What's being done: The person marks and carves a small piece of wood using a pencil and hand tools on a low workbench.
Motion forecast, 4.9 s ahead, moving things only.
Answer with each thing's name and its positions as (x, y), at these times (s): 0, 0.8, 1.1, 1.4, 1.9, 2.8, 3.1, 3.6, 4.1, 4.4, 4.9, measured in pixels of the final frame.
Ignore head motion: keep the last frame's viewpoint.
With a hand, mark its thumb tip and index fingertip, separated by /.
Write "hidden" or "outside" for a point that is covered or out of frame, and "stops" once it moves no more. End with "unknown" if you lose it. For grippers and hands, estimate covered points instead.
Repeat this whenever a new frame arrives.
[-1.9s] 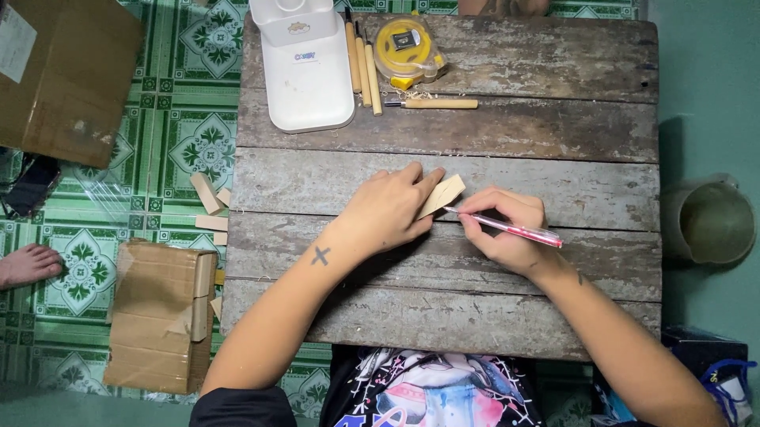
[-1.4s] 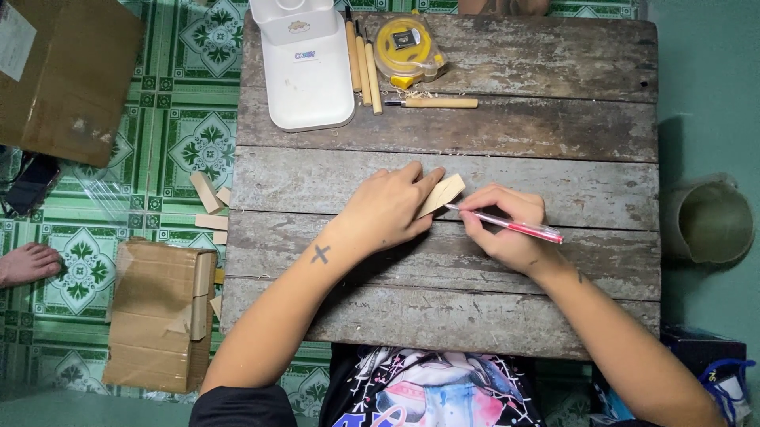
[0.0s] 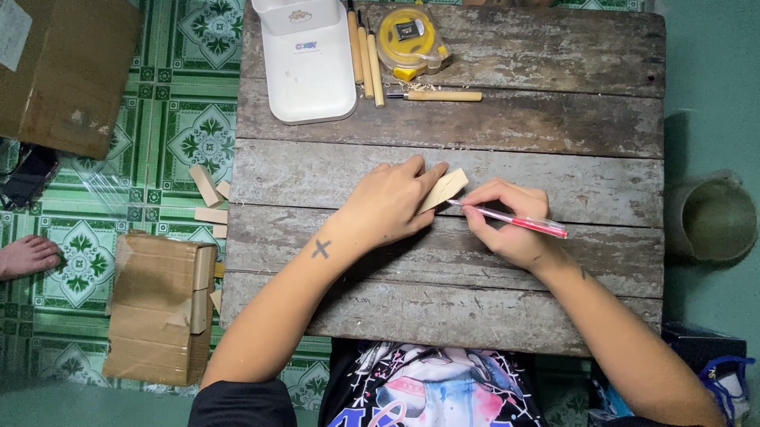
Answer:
red and clear pen: (508, 218) (509, 216) (514, 210) (516, 208) (517, 206) (520, 203) (523, 196) (524, 193) (522, 201) (519, 213) (507, 227)
left hand: (427, 212)/(439, 165) (427, 212)/(439, 167) (427, 212)/(438, 167) (428, 213)/(439, 168) (427, 214)/(438, 169) (427, 214)/(438, 170) (427, 214)/(438, 170) (426, 215)/(437, 170) (427, 214)/(438, 170) (424, 212)/(439, 166) (420, 197)/(442, 165)
right hand: (462, 205)/(468, 206) (463, 204)/(467, 205) (468, 199)/(471, 199) (470, 194)/(473, 194) (470, 192)/(472, 191) (473, 190)/(475, 186) (478, 183)/(478, 180) (482, 179)/(483, 175) (480, 180)/(481, 177) (476, 194)/(477, 192) (466, 200)/(472, 203)

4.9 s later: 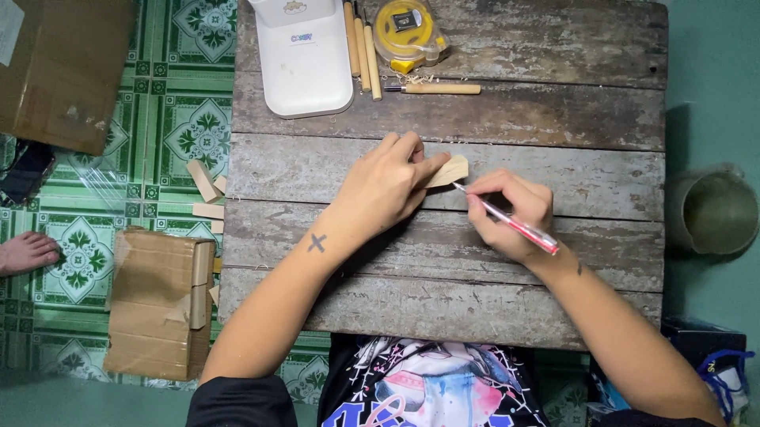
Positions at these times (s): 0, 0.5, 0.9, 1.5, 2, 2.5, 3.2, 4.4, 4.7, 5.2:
small pale wood block: (444, 173) (442, 173) (444, 173) (443, 171) (443, 172) (443, 168) (388, 125) (389, 132) (409, 112) (424, 121)
red and clear pen: (507, 219) (485, 225) (485, 224) (514, 204) (491, 221) (537, 180) (513, 86) (529, 115) stops
wooden-handled carving chisel: (435, 89) (435, 89) (435, 89) (435, 89) (435, 89) (435, 89) (435, 89) (470, 121) (451, 134) (447, 140)
left hand: (419, 190)/(441, 156) (418, 191)/(440, 154) (418, 191)/(440, 155) (417, 190)/(438, 154) (418, 190)/(439, 154) (420, 187)/(440, 151) (404, 142)/(377, 110) (410, 130)/(401, 75) (424, 108)/(399, 46) (456, 128)/(434, 75)
right hand: (466, 192)/(471, 195) (453, 198)/(455, 201) (454, 198)/(454, 200) (478, 170)/(482, 173) (454, 194)/(457, 196) (504, 146)/(506, 140) (512, 56)/(495, 49) (482, 152)/(473, 127) (468, 159)/(454, 160) (456, 164)/(448, 177)

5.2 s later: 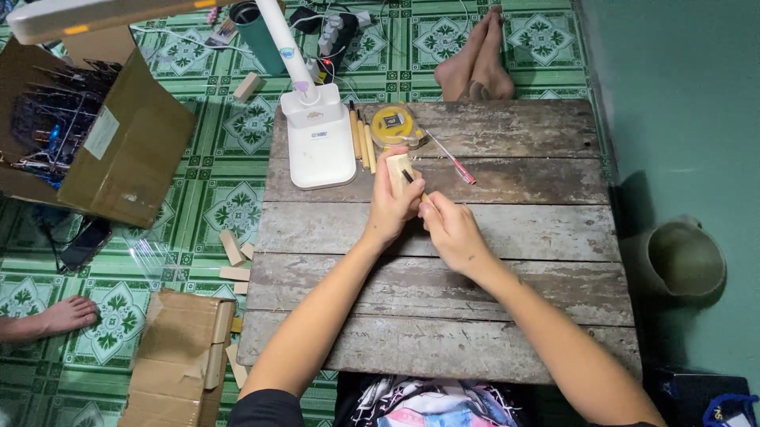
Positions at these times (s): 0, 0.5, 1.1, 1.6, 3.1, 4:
right hand: (426, 207)/(422, 219) (430, 208)/(430, 228) (425, 204)/(430, 231) (424, 201)/(427, 228) (421, 204)/(426, 238) (424, 198)/(426, 230)

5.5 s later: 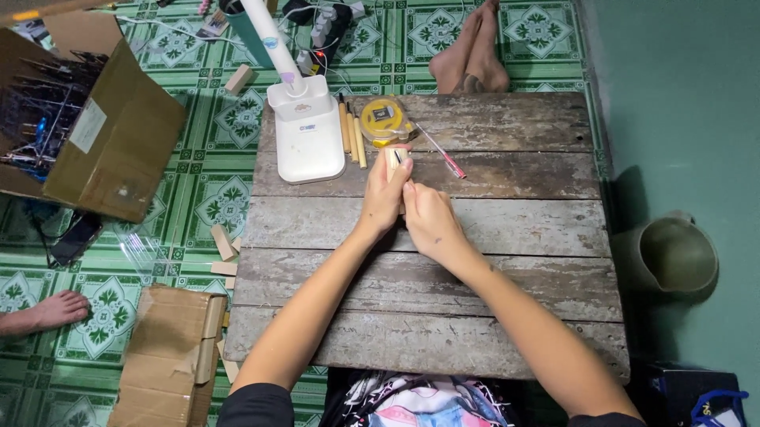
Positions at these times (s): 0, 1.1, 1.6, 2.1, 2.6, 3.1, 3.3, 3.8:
left hand: (411, 162)/(411, 148) (419, 165)/(412, 136) (412, 167)/(403, 134) (421, 171)/(408, 147) (405, 162)/(408, 153) (416, 171)/(396, 142) (417, 175)/(399, 143) (412, 164)/(414, 155)
right hand: (407, 185)/(405, 212) (418, 182)/(417, 213) (416, 190)/(420, 228) (419, 193)/(424, 229) (411, 188)/(410, 220) (412, 193)/(416, 228) (413, 198)/(420, 235) (407, 188)/(409, 221)

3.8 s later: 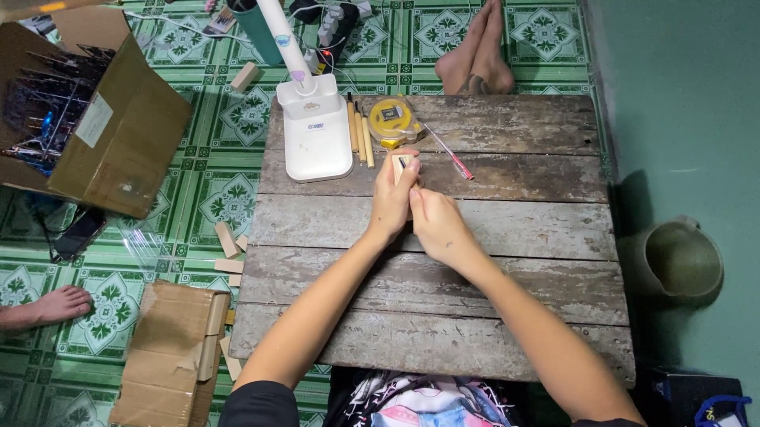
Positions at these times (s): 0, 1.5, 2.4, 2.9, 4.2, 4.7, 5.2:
left hand: (418, 163)/(420, 154) (421, 164)/(410, 138) (419, 166)/(398, 133) (422, 166)/(417, 145) stops

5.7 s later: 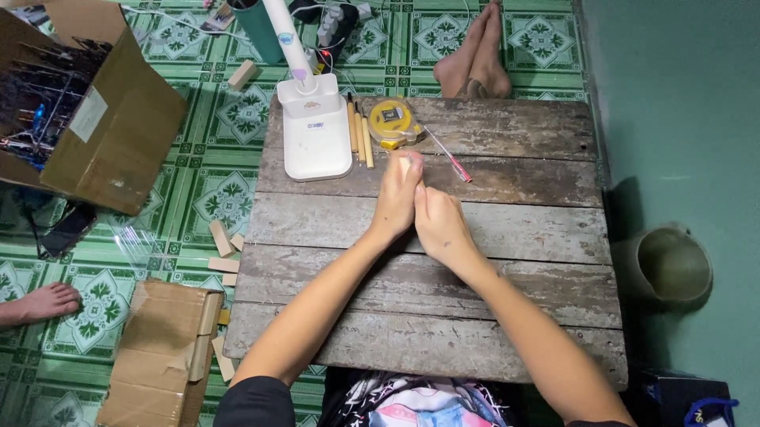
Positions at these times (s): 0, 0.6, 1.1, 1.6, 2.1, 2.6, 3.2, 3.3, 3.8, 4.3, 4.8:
left hand: (421, 161)/(424, 159) (430, 171)/(417, 150) (421, 165)/(417, 158) (424, 166)/(417, 152) (434, 171)/(421, 154) (418, 160)/(428, 161) (434, 170)/(420, 149) (429, 166)/(420, 152) (424, 158)/(424, 153) (432, 167)/(423, 149) (431, 169)/(425, 156)
right hand: (419, 186)/(421, 219) (425, 194)/(430, 228) (419, 187)/(420, 225) (419, 190)/(424, 226) (429, 195)/(437, 236) (418, 180)/(417, 215) (429, 194)/(438, 235) (430, 195)/(440, 236) (421, 184)/(424, 224) (426, 188)/(430, 229) (432, 197)/(442, 239)

